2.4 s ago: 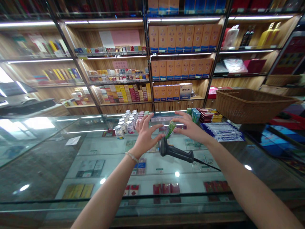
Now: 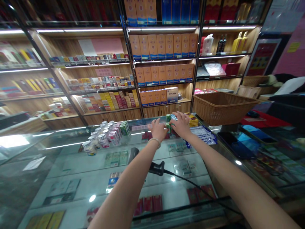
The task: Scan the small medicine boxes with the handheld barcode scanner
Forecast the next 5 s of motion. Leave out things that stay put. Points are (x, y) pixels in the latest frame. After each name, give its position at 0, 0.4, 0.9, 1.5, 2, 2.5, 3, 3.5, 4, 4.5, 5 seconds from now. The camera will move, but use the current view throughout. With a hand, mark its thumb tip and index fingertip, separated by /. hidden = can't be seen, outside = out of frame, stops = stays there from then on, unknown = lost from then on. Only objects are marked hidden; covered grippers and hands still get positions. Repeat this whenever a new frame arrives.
left hand: (168, 129)/(167, 128) (167, 127)/(167, 128) (168, 125)/(167, 125) (167, 123)/(167, 124) (166, 123)/(167, 123) (166, 123)/(167, 123) (166, 123)/(167, 123) (166, 123)/(164, 119) (166, 122)/(158, 115) (159, 115)/(149, 107) (141, 120)/(135, 111)
right hand: (172, 125)/(170, 124) (173, 124)/(170, 123) (172, 122)/(170, 120) (170, 122)/(170, 118) (169, 122)/(170, 117) (168, 122)/(170, 116) (169, 122)/(170, 116) (167, 121)/(170, 112) (167, 121)/(169, 111) (165, 116)/(167, 106) (158, 123)/(160, 112)

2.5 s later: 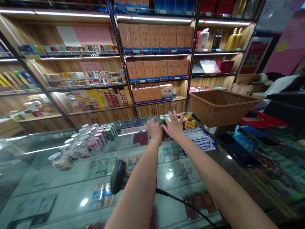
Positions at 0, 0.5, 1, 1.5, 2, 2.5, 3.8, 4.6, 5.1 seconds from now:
left hand: (160, 125)/(161, 125) (160, 125)/(161, 125) (160, 125)/(157, 121) (159, 124)/(151, 116) (151, 117)/(140, 108) (128, 126)/(121, 113) (103, 155)/(102, 143) (92, 153)/(91, 144) (92, 154)/(90, 144)
right hand: (163, 124)/(164, 118) (163, 125)/(164, 118) (161, 124)/(164, 113) (161, 123)/(164, 112) (159, 119)/(161, 107) (149, 128)/(152, 115) (143, 148)/(143, 136) (121, 140)/(122, 131) (113, 140)/(111, 131)

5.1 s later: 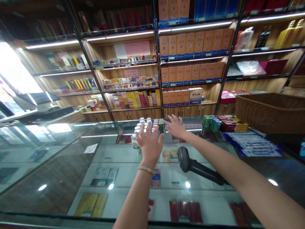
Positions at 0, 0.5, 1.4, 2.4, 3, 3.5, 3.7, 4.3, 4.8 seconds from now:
black handheld barcode scanner: (197, 167) (197, 167) (197, 167) (197, 167) (197, 167) (197, 167) (197, 167) (192, 161) (194, 156)
small green box: (162, 127) (162, 127) (162, 127) (173, 131) (178, 132) (181, 134) stops
left hand: (161, 134)/(158, 127) (161, 134)/(158, 127) (162, 135)/(158, 127) (168, 138)/(167, 132) (170, 136)/(168, 133) stops
right hand: (166, 128)/(163, 121) (163, 128)/(161, 122) (163, 126)/(164, 125) (174, 122)/(177, 127) (181, 125)/(184, 129) (183, 144)/(189, 126) (186, 160)/(191, 135) (188, 171)/(190, 154) (197, 167)/(193, 155)

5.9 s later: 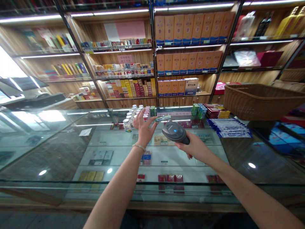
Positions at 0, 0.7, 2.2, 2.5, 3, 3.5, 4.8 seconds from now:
black handheld barcode scanner: (178, 135) (176, 134) (175, 142) (180, 146) stops
small green box: (163, 118) (163, 118) (163, 118) (164, 118) (168, 118) (171, 120) (169, 118)
left hand: (157, 122)/(156, 119) (157, 122)/(156, 118) (157, 122)/(156, 119) (158, 122)/(157, 119) (161, 123)/(160, 118) (165, 124)/(164, 120) (166, 123)/(165, 117)
right hand: (175, 144)/(173, 138) (176, 144)/(176, 132) (176, 148)/(176, 139) (171, 152)/(174, 138) (176, 122)/(177, 120) (176, 123)/(176, 118) (168, 117)/(170, 114)

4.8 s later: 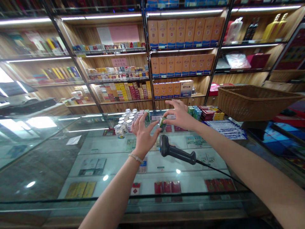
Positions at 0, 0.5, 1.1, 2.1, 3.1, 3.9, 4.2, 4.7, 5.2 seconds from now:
small green box: (163, 123) (158, 121) (167, 119) (194, 115) (193, 114) (192, 112) stops
left hand: (160, 128)/(158, 123) (156, 125)/(155, 124) (164, 123)/(162, 122) (191, 119)/(191, 118) (190, 117)/(190, 117) (190, 113)/(190, 113) (190, 113)/(190, 113) (190, 113)/(190, 113) (189, 115)/(183, 105)
right hand: (162, 122)/(163, 119) (159, 121)/(158, 116) (169, 119)/(167, 116) (196, 115)/(194, 112) (195, 115)/(192, 112) (194, 114)/(194, 109) (194, 115)/(194, 109) (194, 115)/(194, 108) (193, 114)/(194, 105)

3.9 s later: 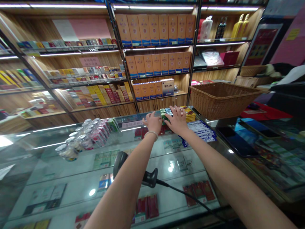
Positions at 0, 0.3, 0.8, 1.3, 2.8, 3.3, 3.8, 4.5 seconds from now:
left hand: (162, 119)/(163, 119) (162, 119)/(163, 119) (162, 119)/(163, 119) (161, 121)/(154, 111) (124, 132)/(120, 120) (113, 145)/(114, 133) (112, 149)/(114, 139) (99, 147)/(100, 136)
right hand: (165, 121)/(165, 115) (165, 121)/(165, 114) (165, 121)/(165, 114) (163, 121)/(164, 110) (144, 130)/(145, 117) (146, 138)/(146, 127) (145, 141)/(146, 131) (128, 137)/(128, 127)

